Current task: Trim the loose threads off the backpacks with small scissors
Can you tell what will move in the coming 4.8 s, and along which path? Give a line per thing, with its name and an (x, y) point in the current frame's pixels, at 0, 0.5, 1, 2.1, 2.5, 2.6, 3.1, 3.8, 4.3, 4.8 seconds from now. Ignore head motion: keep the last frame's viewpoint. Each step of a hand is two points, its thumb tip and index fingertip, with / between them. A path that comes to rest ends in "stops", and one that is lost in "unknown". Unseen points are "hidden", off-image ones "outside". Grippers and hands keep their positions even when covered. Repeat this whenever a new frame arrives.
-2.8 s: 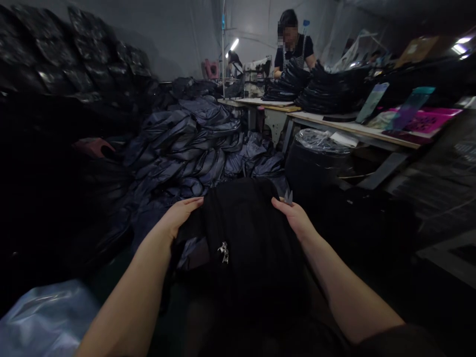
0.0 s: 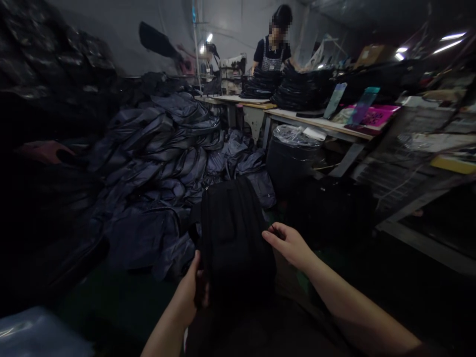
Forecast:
black backpack: (234, 241) (234, 238) (219, 219) (225, 233) (223, 229) (223, 224) (219, 219) (241, 236) (240, 229) (239, 228)
small thread snips: (277, 232) (276, 212) (267, 225) (281, 199) (284, 188) (280, 189) (266, 259) (291, 252) (276, 212) (253, 202)
left hand: (202, 253)/(206, 282) (195, 242)/(201, 242) (177, 215)/(176, 239) (185, 210)/(192, 221) (168, 197)/(167, 224) (170, 192)/(169, 216) (169, 186)/(169, 207) (194, 204)/(187, 201) (223, 207)/(221, 212) (228, 212)/(225, 217)
right hand: (264, 234)/(269, 241) (264, 216)/(266, 221) (255, 232)/(253, 218) (274, 197)/(275, 200) (277, 178)/(279, 187) (273, 181)/(271, 189) (256, 272)/(253, 258) (281, 260)/(287, 256) (265, 217)/(267, 210) (245, 206)/(249, 197)

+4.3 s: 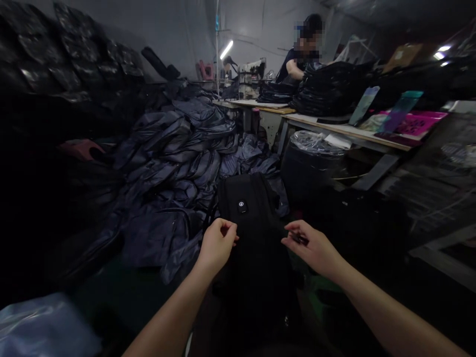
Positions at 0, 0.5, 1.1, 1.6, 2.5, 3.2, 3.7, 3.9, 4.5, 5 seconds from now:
black backpack: (254, 253) (253, 251) (252, 254) (251, 256) (249, 258) (251, 256) (252, 269) (260, 289) (249, 291) (230, 284)
small thread snips: (297, 237) (270, 222) (263, 218) (259, 218) (243, 216) (295, 257) (308, 271) (305, 264) (297, 248) (290, 234)
left hand: (237, 225)/(233, 229) (241, 230)/(238, 235) (242, 238)/(241, 243) (232, 229)/(228, 229) (236, 237)/(241, 235) (208, 270)/(206, 286) (197, 254)/(211, 264) (173, 255)/(174, 296) (184, 248)/(188, 268) (193, 239)/(204, 238)
right hand: (284, 242)/(286, 232) (262, 227)/(265, 215) (257, 221)/(259, 213) (257, 221)/(257, 214) (244, 218)/(243, 215) (282, 259)/(286, 258) (290, 271)/(304, 282) (319, 247)/(321, 257) (296, 239)/(305, 252) (300, 220)/(285, 233)

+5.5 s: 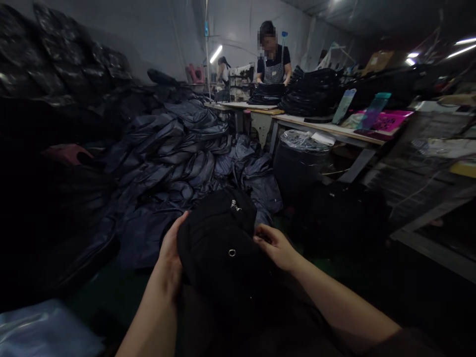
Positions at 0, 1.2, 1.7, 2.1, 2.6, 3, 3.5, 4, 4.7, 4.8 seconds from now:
black backpack: (223, 253) (235, 258) (238, 255) (220, 235) (220, 225) (203, 184) (242, 226) (240, 257) (235, 239) (234, 238)
small thread snips: (263, 237) (273, 193) (272, 190) (263, 230) (272, 207) (284, 199) (242, 320) (279, 223) (260, 258) (262, 267)
left hand: (192, 217)/(200, 217) (183, 212)/(197, 214) (213, 238)/(211, 235) (197, 214)/(197, 222) (186, 210)/(187, 215) (157, 189)/(161, 188) (219, 238)/(220, 228) (193, 249)/(214, 247) (190, 249)/(198, 239) (212, 264)/(219, 253)
right hand: (253, 237)/(256, 240) (267, 202)/(265, 192) (263, 197)/(265, 191) (257, 237)/(254, 225) (263, 211)/(258, 197) (271, 204)/(269, 183) (245, 331)/(228, 318) (278, 234)/(270, 222) (266, 257)/(261, 255) (267, 262)/(262, 262)

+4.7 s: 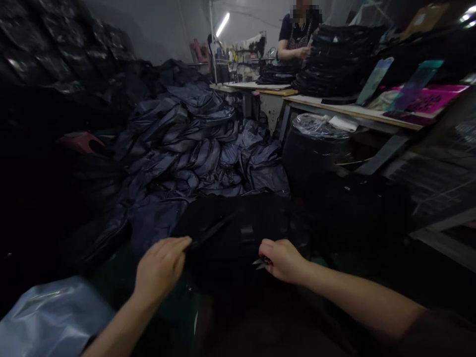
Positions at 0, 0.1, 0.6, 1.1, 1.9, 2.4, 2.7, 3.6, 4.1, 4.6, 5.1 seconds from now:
black backpack: (234, 241) (234, 240) (234, 260) (250, 271) (241, 257) (246, 253) (246, 251) (242, 259) (244, 252) (224, 260) (231, 260)
small thread snips: (261, 263) (263, 272) (275, 316) (267, 275) (254, 208) (279, 198) (288, 194) (358, 270) (267, 279) (269, 210) (264, 215)
left hand: (184, 251)/(194, 240) (208, 269)/(216, 257) (222, 315)/(220, 329) (224, 211)/(221, 208) (208, 196)/(208, 213) (190, 201)/(188, 191) (188, 224)/(176, 222) unknown
right hand: (268, 262)/(263, 260) (269, 268)/(264, 267) (278, 319)/(271, 315) (278, 347)/(272, 342) (259, 211)/(251, 209) (254, 198)/(257, 202) (280, 194)/(278, 196) (353, 248)/(363, 262) (259, 292)/(254, 263) (262, 213)/(260, 203) (260, 219)/(260, 210)

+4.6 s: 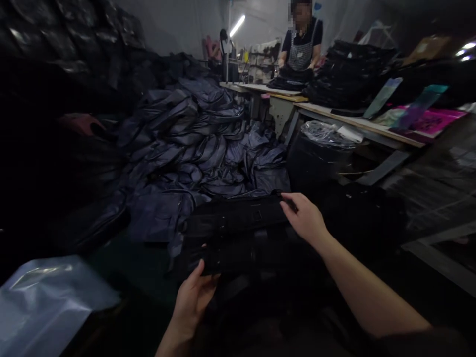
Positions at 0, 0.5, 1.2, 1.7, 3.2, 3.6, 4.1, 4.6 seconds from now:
small thread snips: (290, 204) (279, 211) (275, 220) (277, 245) (262, 255) (260, 255) (257, 247) (204, 213)
right hand: (284, 206)/(280, 197) (274, 214)/(274, 206) (267, 222)/(261, 213) (272, 249)/(266, 247) (258, 261)/(258, 251) (256, 258)/(255, 251) (254, 253)/(252, 246) (204, 217)/(206, 211)

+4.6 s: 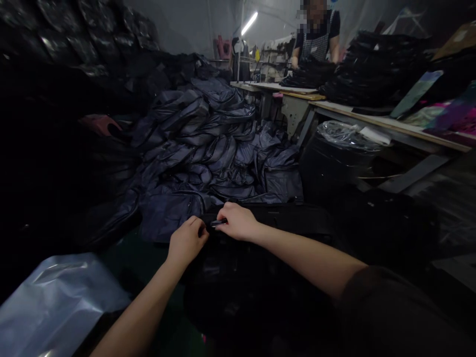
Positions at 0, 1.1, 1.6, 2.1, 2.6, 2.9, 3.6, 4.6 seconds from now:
small thread snips: (218, 224) (218, 224) (219, 226) (218, 224) (209, 221) (212, 218) (214, 214) (304, 215)
left hand: (204, 230)/(204, 232) (205, 218)/(205, 219) (195, 226)/(200, 218) (204, 226)/(206, 225) (200, 222)/(201, 222) (188, 232)/(184, 233) unknown
right hand: (218, 228)/(221, 222) (217, 231)/(216, 225) (217, 231)/(218, 226) (215, 229)/(217, 224) (209, 225)/(210, 225) (208, 223)/(211, 218) (209, 219)/(213, 215) (298, 216)/(297, 210)

